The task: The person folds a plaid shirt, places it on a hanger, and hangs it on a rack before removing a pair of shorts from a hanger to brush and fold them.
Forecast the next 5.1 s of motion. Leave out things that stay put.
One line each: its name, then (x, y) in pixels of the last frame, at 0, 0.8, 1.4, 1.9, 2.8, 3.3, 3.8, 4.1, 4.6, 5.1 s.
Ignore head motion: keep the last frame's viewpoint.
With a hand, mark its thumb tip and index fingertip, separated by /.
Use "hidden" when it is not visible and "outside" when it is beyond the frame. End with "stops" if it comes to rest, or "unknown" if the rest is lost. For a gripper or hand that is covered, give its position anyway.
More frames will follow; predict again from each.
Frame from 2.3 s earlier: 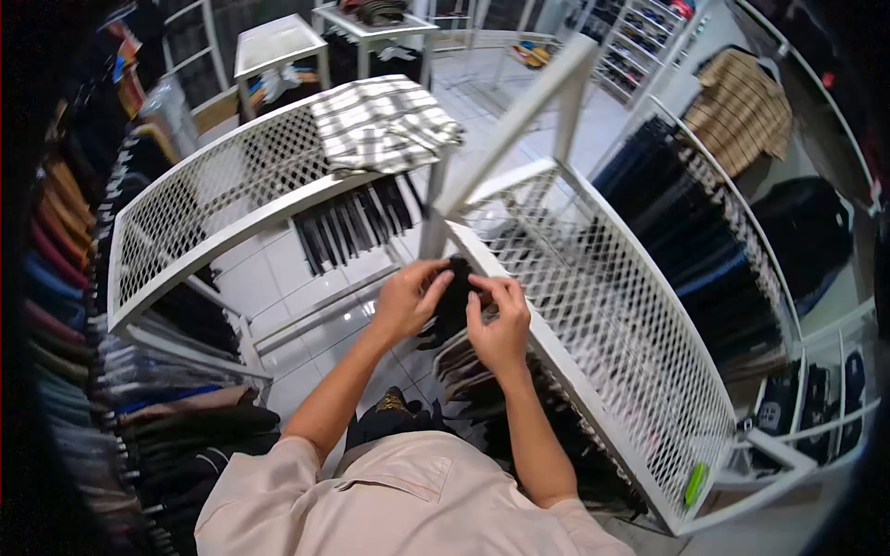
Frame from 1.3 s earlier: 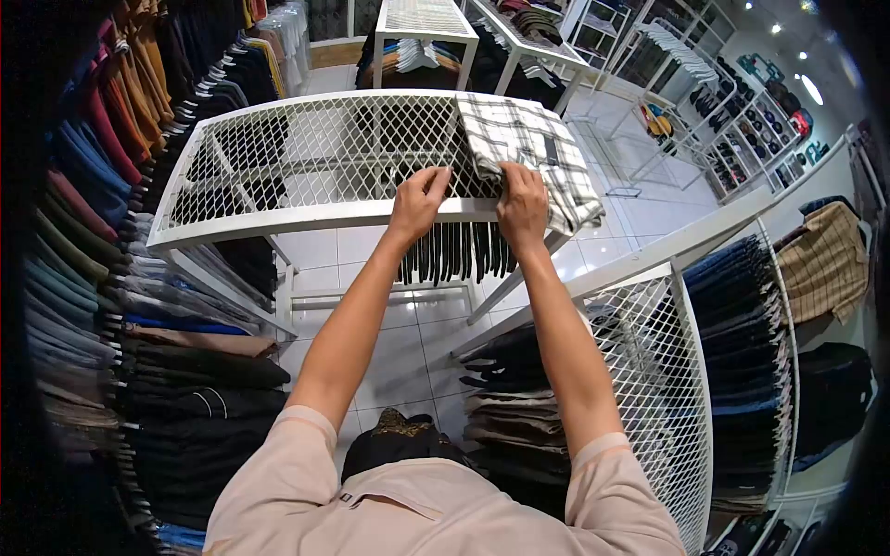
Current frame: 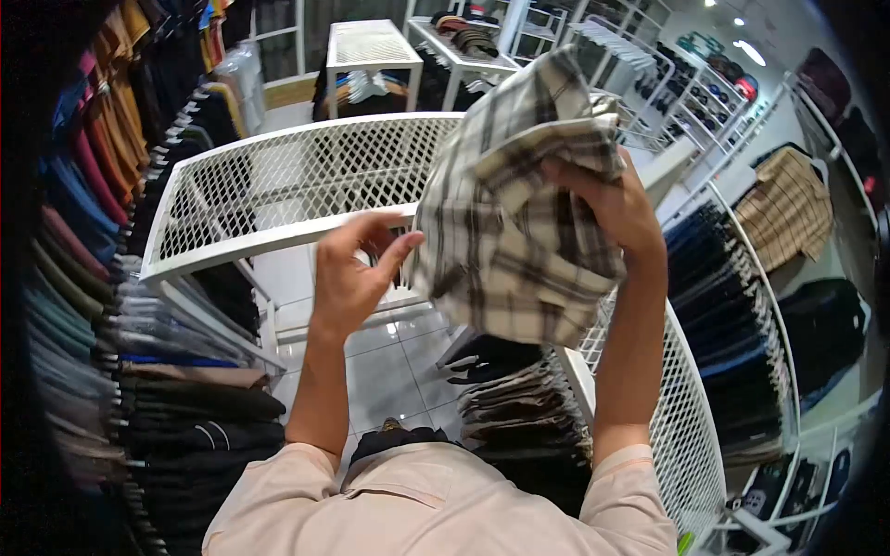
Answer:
cream and black plaid shirt: (517, 215) (634, 418) (612, 428) (612, 437) (645, 423) (663, 406) (668, 403) (690, 414) (644, 441) (626, 440)
left hand: (419, 241)/(402, 224) (652, 416)/(635, 411) (647, 389)/(634, 367) (662, 388)/(646, 377) (662, 402)/(661, 366) (710, 369)/(714, 338) (677, 380)/(661, 372) (736, 364)/(718, 361) (653, 426)/(639, 421) (664, 443)/(649, 423)
right hand: (547, 167)/(543, 152) (724, 372)/(732, 360) (668, 465)/(672, 477) (672, 467)/(665, 475) (683, 492)/(683, 489) (725, 440)/(734, 439) (707, 462)/(699, 471) (756, 459)/(749, 462) (672, 510)/(661, 509) (629, 520)/(623, 522)

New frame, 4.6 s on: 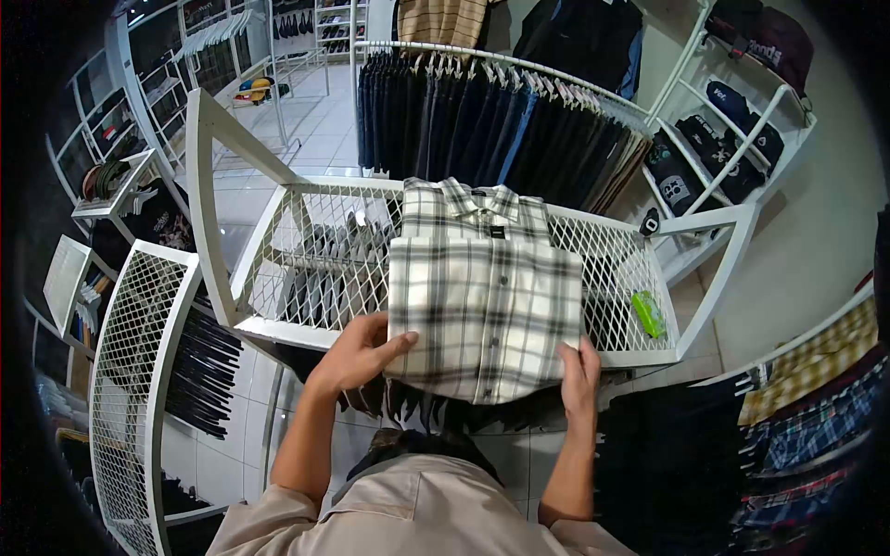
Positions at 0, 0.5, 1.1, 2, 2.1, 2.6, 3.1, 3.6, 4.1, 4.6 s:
cream and black plaid shirt: (484, 295) (476, 307) (473, 302) (472, 292) (470, 289) (500, 277) (506, 297) (502, 301) (515, 304) (505, 306)
left hand: (414, 324)/(410, 327) (443, 326)/(408, 327) (545, 240)/(534, 231) (458, 204)/(460, 210) (454, 202)/(456, 208) (473, 202)/(469, 209) (480, 278)/(470, 260) (398, 373)/(382, 377) (399, 364)/(404, 372) (391, 368)/(397, 383)
right hand: (567, 336)/(559, 341) (547, 375)/(548, 378) (531, 372)/(549, 374) (526, 281)/(541, 274) (531, 269)/(537, 273) (627, 194)/(632, 207) (622, 291)/(637, 285) (588, 368)/(587, 375) (613, 367)/(605, 351) (637, 343)/(647, 337)

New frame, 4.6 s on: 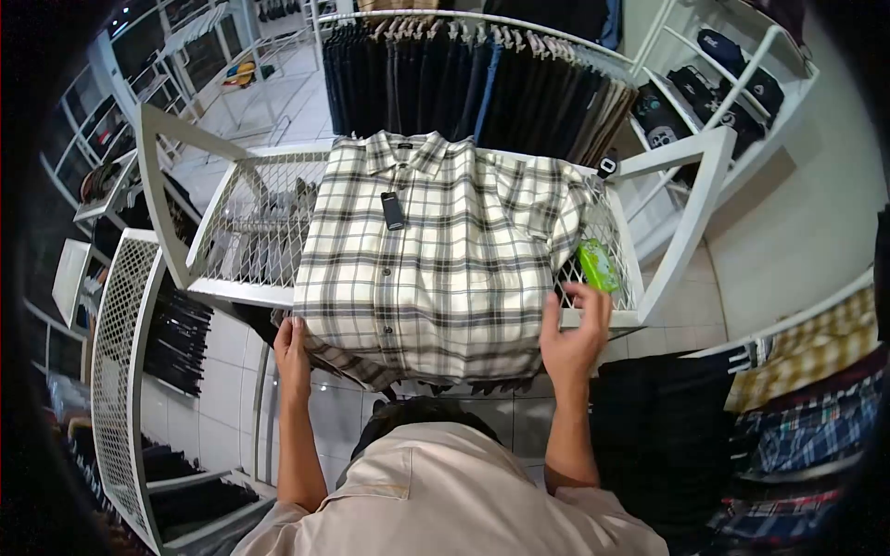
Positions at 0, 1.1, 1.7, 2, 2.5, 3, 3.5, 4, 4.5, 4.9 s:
cream and black plaid shirt: (428, 257) (403, 243) (430, 243) (424, 248) (384, 244) (381, 219) (365, 218) (374, 237) (377, 258) (368, 255)
left hand: (297, 318)/(306, 333) (314, 327)/(304, 312) (388, 181)/(376, 163) (335, 159)/(342, 155) (281, 167)/(267, 156) (256, 139)/(257, 126) (257, 216)/(246, 213) (272, 304)/(265, 324) (279, 325)/(290, 322) (271, 345)/(263, 349)
right hand: (551, 297)/(567, 291) (337, 143)/(348, 146) (453, 141)/(436, 145) (440, 153)/(453, 155) (463, 148)/(476, 142) (471, 108)/(476, 105) (436, 186)/(453, 175) (509, 278)/(532, 273) (518, 265)/(531, 262) (511, 274)/(526, 268)

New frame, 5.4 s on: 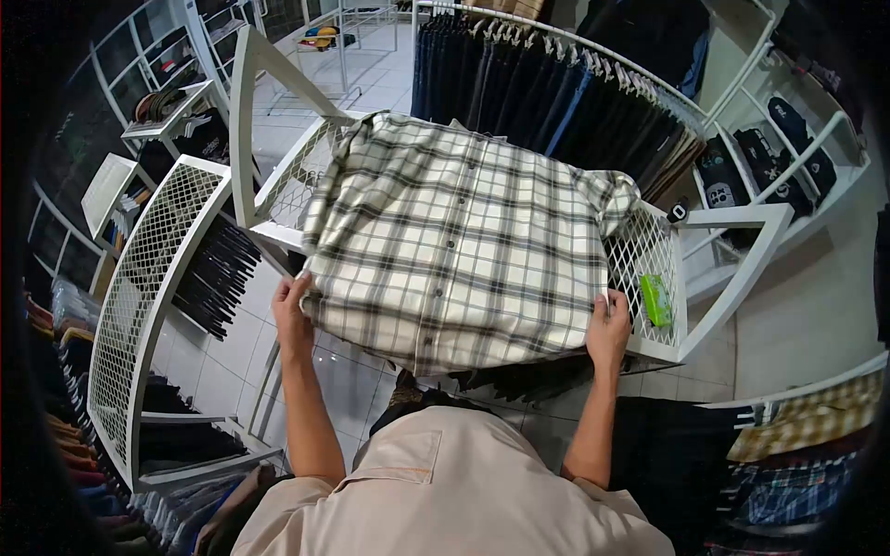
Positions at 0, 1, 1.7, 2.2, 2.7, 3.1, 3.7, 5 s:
cream and black plaid shirt: (459, 243) (466, 237) (467, 233) (469, 224) (458, 219) stops
left hand: (303, 277)/(307, 277) (364, 157)/(361, 134) (330, 219)/(318, 232) (333, 182)/(310, 185) (293, 241)/(282, 233) (243, 352)/(250, 355) (193, 340)/(205, 336) (178, 323)/(191, 319)
right hand: (599, 296)/(604, 294) (602, 208)/(613, 201) (589, 284)/(616, 268) (606, 244)/(627, 233) (522, 287)/(544, 264) (250, 350)/(247, 337) (210, 346)/(207, 335) (193, 330)/(198, 324)

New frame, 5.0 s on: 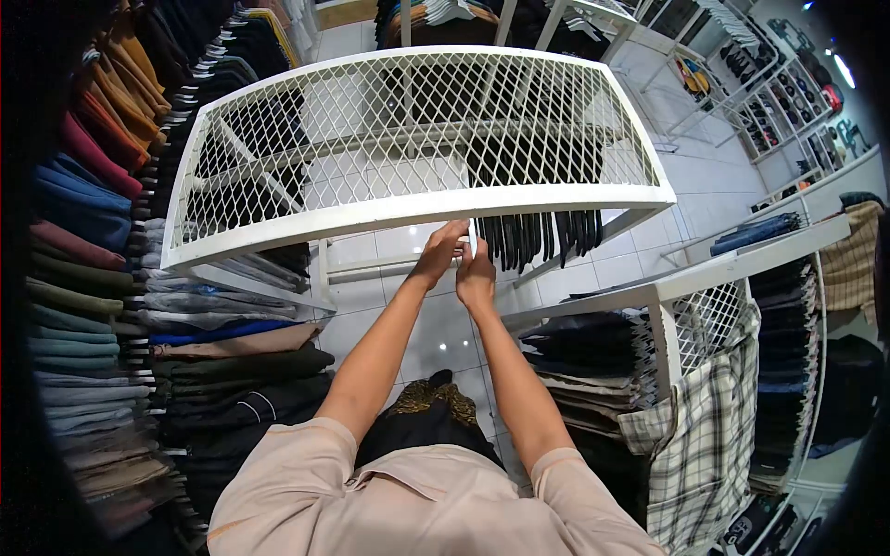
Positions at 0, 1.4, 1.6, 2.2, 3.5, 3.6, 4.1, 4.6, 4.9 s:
cream and black plaid shirt: (702, 438) (702, 438) (702, 438) (702, 438) (695, 448) (696, 446) (705, 465) (708, 478) (702, 451)
white hanger with red logo: (473, 234) (443, 250) (444, 292) (608, 491) (628, 544) (630, 542) (676, 526) outside outside
left hand: (463, 223)/(473, 227) (426, 262)/(421, 244) (424, 309)/(413, 277) (581, 502)/(596, 491) (669, 516)/(674, 504) (669, 512)/(675, 503) (729, 524)/(738, 529) (729, 544)/(734, 545) (687, 541)/(696, 535)
right hand: (467, 244)/(471, 239) (462, 294)/(465, 291) (495, 370)/(495, 366) (607, 519)/(632, 516) outside outside (660, 555)/(672, 555) outside (702, 536)/(703, 533)

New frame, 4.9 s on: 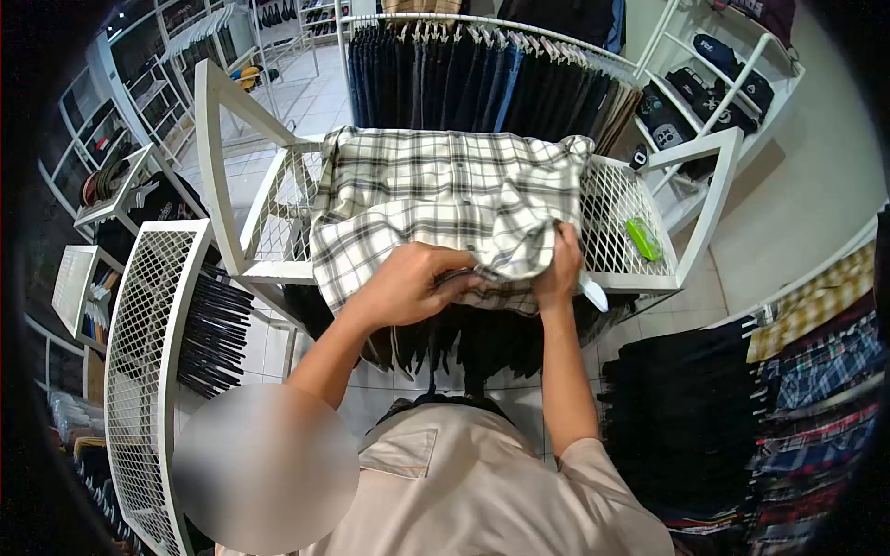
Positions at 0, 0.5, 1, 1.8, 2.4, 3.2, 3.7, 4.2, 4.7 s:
cream and black plaid shirt: (452, 215) (449, 222) (457, 228) (450, 226) (448, 222) (451, 230) stops
left hand: (470, 288)/(473, 270) (430, 232)/(433, 216) (417, 222)/(420, 203) (414, 231)/(423, 220) (435, 270)/(436, 266) (440, 213)/(429, 189) (437, 197)/(420, 175) (382, 216)/(370, 207) (359, 233)/(356, 233)
right hand: (540, 233)/(542, 229) (545, 248)/(559, 227) (625, 331)/(622, 314) (564, 251)/(575, 241) (571, 245)/(578, 243) (557, 197)/(566, 182) (501, 190)/(516, 184) (556, 195)/(571, 189) (573, 225)/(583, 223)

